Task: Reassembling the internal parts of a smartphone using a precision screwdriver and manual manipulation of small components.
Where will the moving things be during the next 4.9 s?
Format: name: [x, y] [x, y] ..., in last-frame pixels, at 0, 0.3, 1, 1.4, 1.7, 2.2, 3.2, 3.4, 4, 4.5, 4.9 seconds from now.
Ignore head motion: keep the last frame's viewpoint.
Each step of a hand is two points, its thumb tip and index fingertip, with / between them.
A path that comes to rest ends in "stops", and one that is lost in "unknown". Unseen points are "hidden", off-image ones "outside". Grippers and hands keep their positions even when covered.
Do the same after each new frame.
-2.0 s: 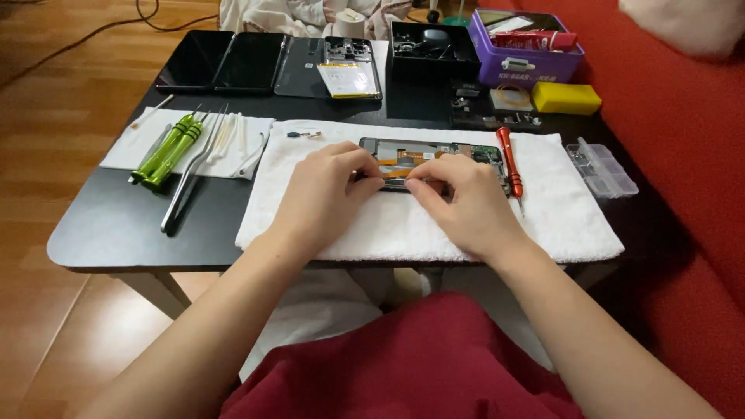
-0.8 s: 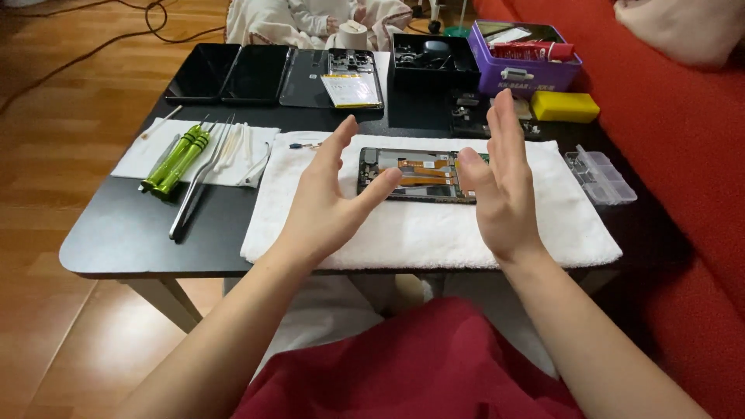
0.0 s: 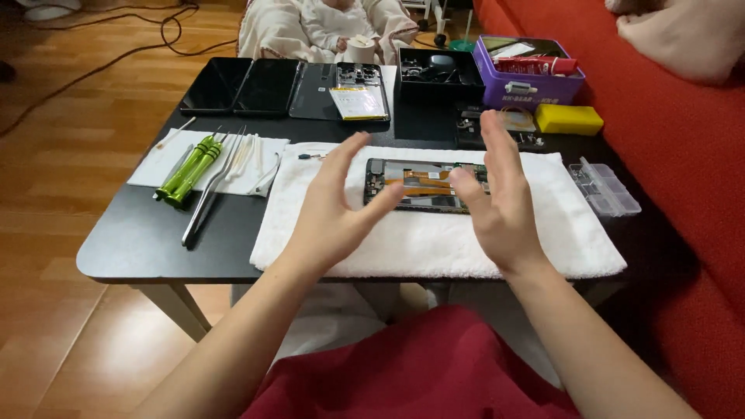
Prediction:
left hand: [405, 191]/[364, 136] [424, 217]/[385, 132] [403, 218]/[409, 203] [385, 202]/[394, 198] [386, 200]/[391, 199] [387, 202]/[388, 203] [395, 202]/[390, 203] [394, 201]/[389, 203] [395, 211]/[391, 205] [396, 204]/[390, 207] [390, 201]/[396, 196]
right hand: [455, 172]/[490, 113] [452, 175]/[495, 109] [411, 217]/[412, 206] [418, 209]/[417, 202] [418, 207]/[419, 205] [417, 210]/[417, 204] [416, 214]/[419, 210] [415, 214]/[419, 212] [412, 205]/[417, 208] stops

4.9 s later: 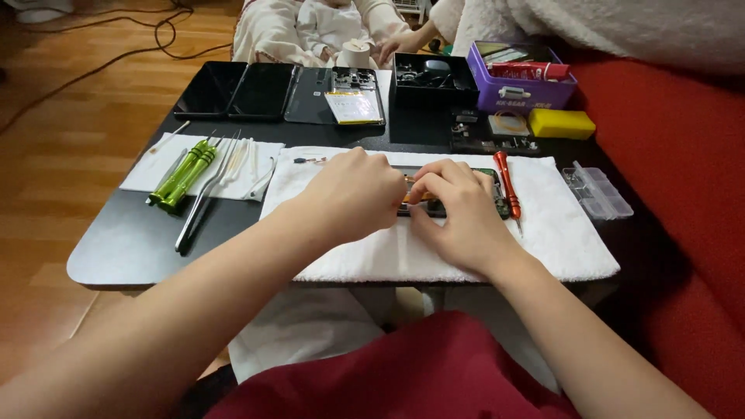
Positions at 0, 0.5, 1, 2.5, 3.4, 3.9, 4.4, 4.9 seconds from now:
left hand: [386, 203]/[392, 198] [383, 204]/[394, 194] [386, 208]/[394, 197] [390, 219]/[398, 207] [379, 209]/[386, 205] [377, 203]/[376, 202] [377, 199]/[374, 199] [377, 190]/[376, 190]
right hand: [407, 210]/[415, 206] [405, 211]/[414, 209] [406, 211]/[416, 211] [404, 214]/[414, 210] [413, 201]/[414, 203] stops

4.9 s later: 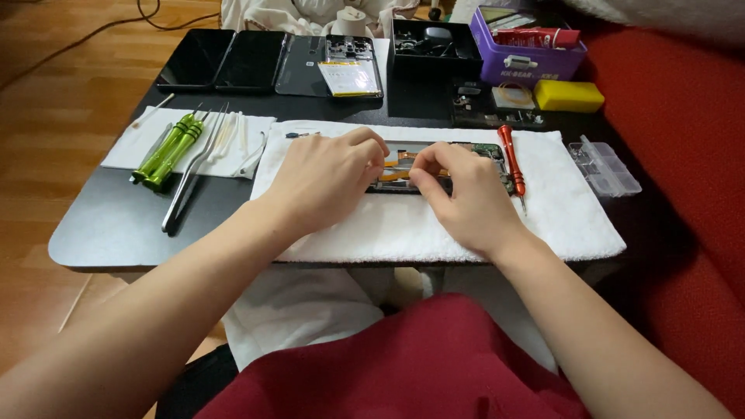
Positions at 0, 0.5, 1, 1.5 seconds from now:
thin antenna cable: [402, 183] [404, 184] [407, 184] [411, 199]
left hand: [373, 167]/[372, 167] [371, 165]/[372, 164] [348, 168]/[364, 163] [359, 177]/[364, 166]
right hand: [413, 172]/[412, 172] [414, 170]/[413, 171] [417, 178]/[422, 183] [418, 199]/[426, 208]

